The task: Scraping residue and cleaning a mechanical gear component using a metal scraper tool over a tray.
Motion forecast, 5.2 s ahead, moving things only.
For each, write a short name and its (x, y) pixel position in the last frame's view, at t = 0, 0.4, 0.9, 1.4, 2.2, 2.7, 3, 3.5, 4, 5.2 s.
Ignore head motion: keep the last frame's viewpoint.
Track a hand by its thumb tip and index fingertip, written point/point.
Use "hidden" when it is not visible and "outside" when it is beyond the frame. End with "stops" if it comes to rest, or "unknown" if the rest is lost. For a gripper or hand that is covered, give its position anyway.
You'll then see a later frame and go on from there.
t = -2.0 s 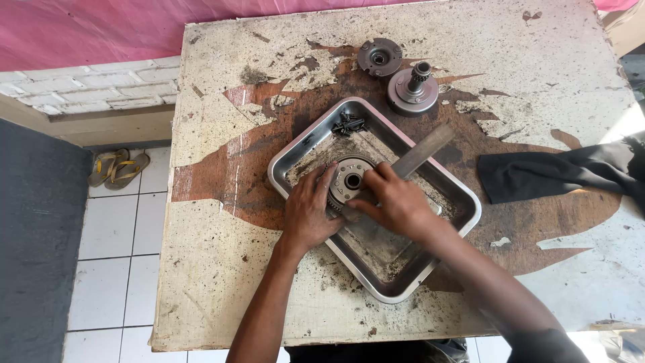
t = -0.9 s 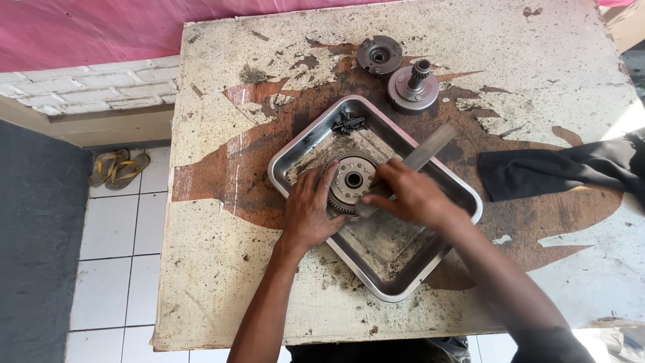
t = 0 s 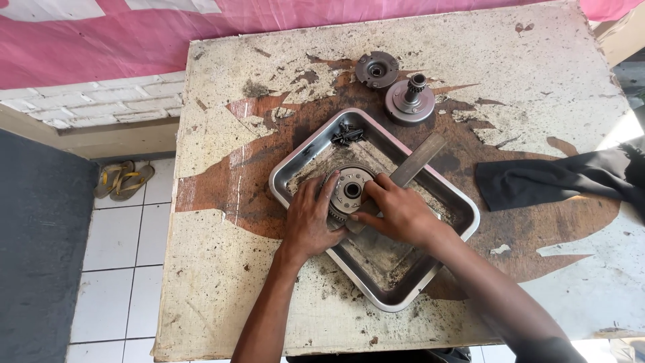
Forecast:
long flat metal scraper: (404, 174) (424, 166) (422, 166) (427, 165) (431, 165) (421, 167) (417, 168) (405, 177) (400, 178) (425, 165)
left hand: (346, 225)/(338, 172) (350, 225)/(338, 173) (351, 227)/(339, 173) (353, 225)/(337, 175) (347, 228)/(338, 176) (353, 227)/(338, 174) (353, 227)/(338, 174) (352, 227)/(337, 175) (356, 229)/(333, 172) (351, 228)/(321, 179)
right hand: (355, 217)/(367, 203) (372, 204)/(386, 191) (372, 206)/(384, 191) (375, 199)/(386, 187) (380, 194)/(392, 185) (371, 198)/(382, 189) (366, 200)/(380, 190) (358, 211)/(370, 201) (350, 213)/(363, 200) (374, 197)/(388, 187)

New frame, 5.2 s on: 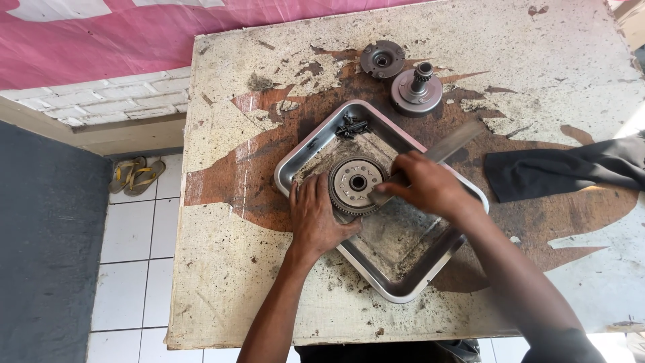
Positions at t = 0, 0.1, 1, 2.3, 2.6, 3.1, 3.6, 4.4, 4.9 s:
long flat metal scraper: (433, 156) (441, 154) (439, 155) (423, 160) (433, 158) (415, 164) (413, 164) (445, 156) (447, 158)
right hand: (381, 189)/(396, 179) (391, 179)/(405, 170) (390, 187)/(403, 178) (373, 197)/(385, 183) (381, 192)/(395, 178) (368, 202)/(381, 184) (368, 204)/(380, 186) (384, 186)/(405, 173) (391, 189)/(411, 171)

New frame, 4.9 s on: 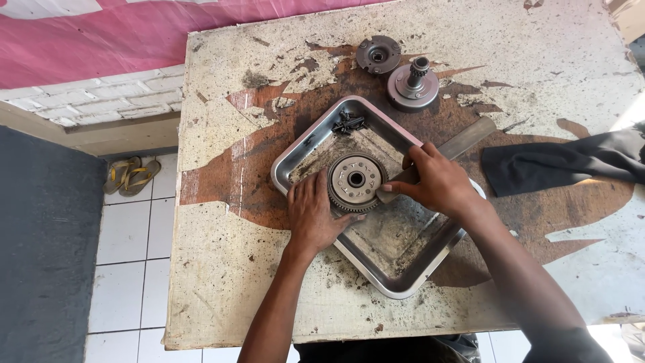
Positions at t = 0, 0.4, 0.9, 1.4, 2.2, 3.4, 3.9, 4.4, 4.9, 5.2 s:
long flat metal scraper: (443, 153) (411, 167) (395, 163) (428, 154) (402, 165) (424, 177) (407, 176) (408, 173) (420, 165) (439, 156)
right hand: (388, 185)/(408, 168) (355, 204)/(375, 182) (347, 204)/(362, 182) (374, 195)/(394, 174) (348, 194)/(365, 179) (365, 195)/(385, 183) (348, 195)/(371, 183) (350, 194)/(371, 181) (364, 195)/(382, 179) (386, 179)/(403, 169)

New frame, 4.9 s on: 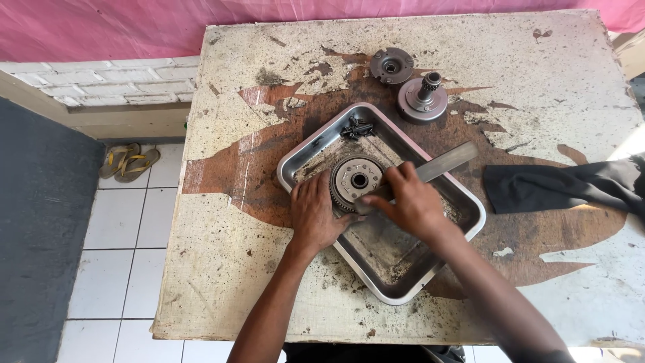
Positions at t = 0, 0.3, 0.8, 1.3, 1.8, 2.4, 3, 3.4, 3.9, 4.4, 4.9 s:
long flat metal scraper: (422, 174) (442, 167) (437, 186) (425, 191) (408, 189) (421, 189) (406, 168) (438, 150) (444, 152) (430, 157) (414, 167)
right hand: (366, 199)/(385, 185) (388, 185)/(406, 177) (382, 197)/(399, 190) (365, 202)/(387, 192) (349, 201)/(370, 192) (361, 201)/(380, 193) (361, 211)/(372, 190) (393, 181)/(407, 166) (394, 177)/(410, 162) (385, 193)/(397, 176) (370, 205)/(383, 185)

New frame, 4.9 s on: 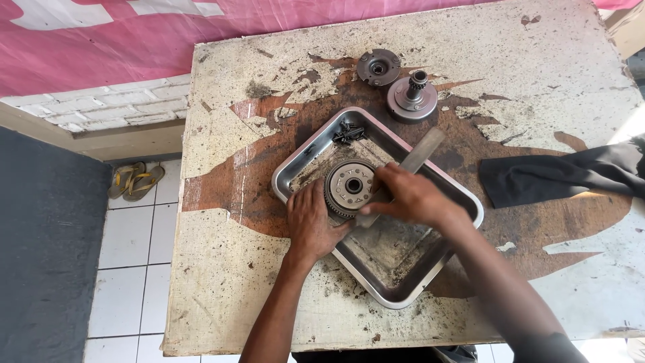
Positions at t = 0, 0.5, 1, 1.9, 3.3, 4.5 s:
long flat metal scraper: (407, 168) (402, 172) (421, 162) (439, 154) (424, 159) (421, 165)
right hand: (366, 209)/(378, 188) (358, 218)/(372, 197) (372, 202)/(387, 182) (392, 187)/(406, 172) (378, 198)/(394, 181) (371, 204)/(388, 185)

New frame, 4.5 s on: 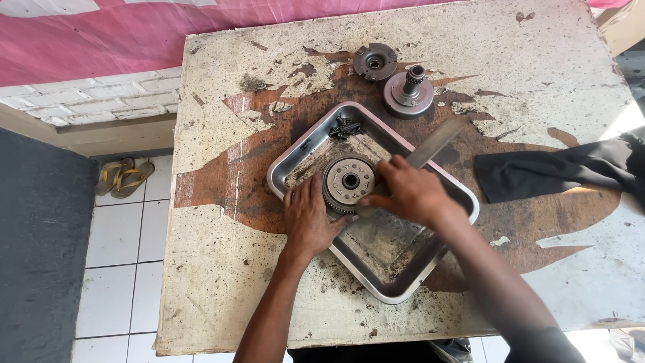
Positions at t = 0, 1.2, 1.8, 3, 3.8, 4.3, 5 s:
long flat metal scraper: (415, 161) (409, 161) (401, 160) (412, 159) (410, 163) (407, 166) (426, 155)
right hand: (366, 200)/(382, 181) (362, 203)/(377, 186) (361, 206)/(370, 186) (367, 203)/(380, 180) (363, 203)/(375, 186) (355, 204)/(371, 186) (377, 189)/(393, 176)

